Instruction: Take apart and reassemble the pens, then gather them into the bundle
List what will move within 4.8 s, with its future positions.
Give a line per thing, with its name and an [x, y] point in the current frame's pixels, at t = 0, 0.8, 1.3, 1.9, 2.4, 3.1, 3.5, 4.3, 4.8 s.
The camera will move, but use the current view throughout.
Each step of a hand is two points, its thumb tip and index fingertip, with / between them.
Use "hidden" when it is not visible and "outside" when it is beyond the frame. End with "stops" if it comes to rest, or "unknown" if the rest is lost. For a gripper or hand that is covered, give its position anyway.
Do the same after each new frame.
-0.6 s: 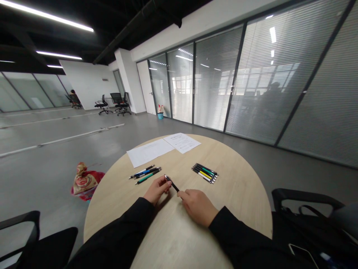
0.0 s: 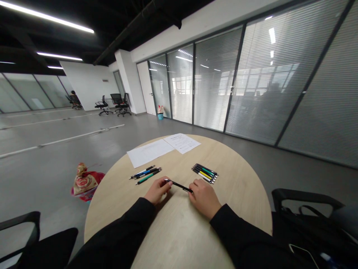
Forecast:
black pen: [180, 185] [196, 177] stops
green pen with black grip: [148, 176] [148, 176] [148, 176] [148, 176] [148, 176] [148, 176] [148, 176] [153, 177] [163, 180]
silver pen tip: [161, 169] [161, 169] [161, 169] [161, 169] [161, 169] [161, 169] [161, 169] [160, 170] [172, 174]
left hand: [174, 183]/[170, 187] [175, 184]/[173, 187] [175, 184]/[173, 187] [175, 185]/[172, 188] [175, 185]/[172, 188] [175, 187]/[173, 190] [168, 184]/[169, 185] [153, 178]/[155, 176] [163, 180]/[165, 180]
right hand: [190, 192]/[191, 193] [205, 185]/[206, 186] [207, 184]/[208, 185] [209, 183]/[210, 183] [209, 182]/[210, 181] [200, 187]/[201, 190] [197, 191]/[198, 194] stops

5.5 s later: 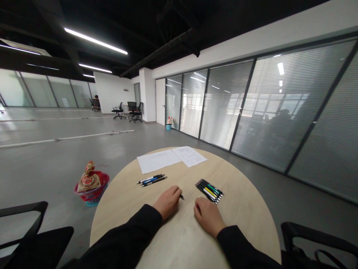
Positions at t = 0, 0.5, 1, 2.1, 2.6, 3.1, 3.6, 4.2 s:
green pen with black grip: [179, 194] [183, 203] [182, 200] [184, 198] stops
silver pen tip: [183, 199] hidden hidden [173, 197] stops
left hand: [176, 197]/[181, 198] [182, 206]/[186, 206] [183, 200]/[180, 199] [177, 199]/[172, 199] stops
right hand: [197, 206]/[197, 209] [191, 206]/[187, 194] [190, 203]/[187, 204] [195, 202]/[192, 197] [197, 201]/[193, 197] [198, 198]/[195, 193] [198, 196]/[198, 195] [198, 197]/[198, 197]

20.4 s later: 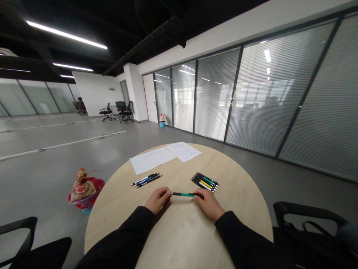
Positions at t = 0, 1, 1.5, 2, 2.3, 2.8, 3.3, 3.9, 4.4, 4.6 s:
green pen with black grip: [184, 194] [184, 195] [184, 194] [186, 192] [186, 191] [186, 192] [185, 192] [185, 193] [188, 189] [191, 188]
left hand: [174, 191]/[170, 198] [175, 196]/[171, 195] [173, 193]/[170, 197] [172, 192]/[168, 193] [170, 192]/[167, 193] [170, 195]/[166, 202] [171, 197]/[167, 199] [172, 193]/[172, 196] [168, 189]/[168, 192] [166, 187]/[166, 191]
right hand: [195, 197]/[191, 197] [195, 196]/[191, 196] [195, 197]/[191, 197] [196, 195]/[192, 195] [196, 195]/[192, 194] [196, 195]/[192, 195] [196, 195]/[192, 195] [196, 195]/[192, 195] [198, 192]/[194, 190] [200, 190]/[196, 188]

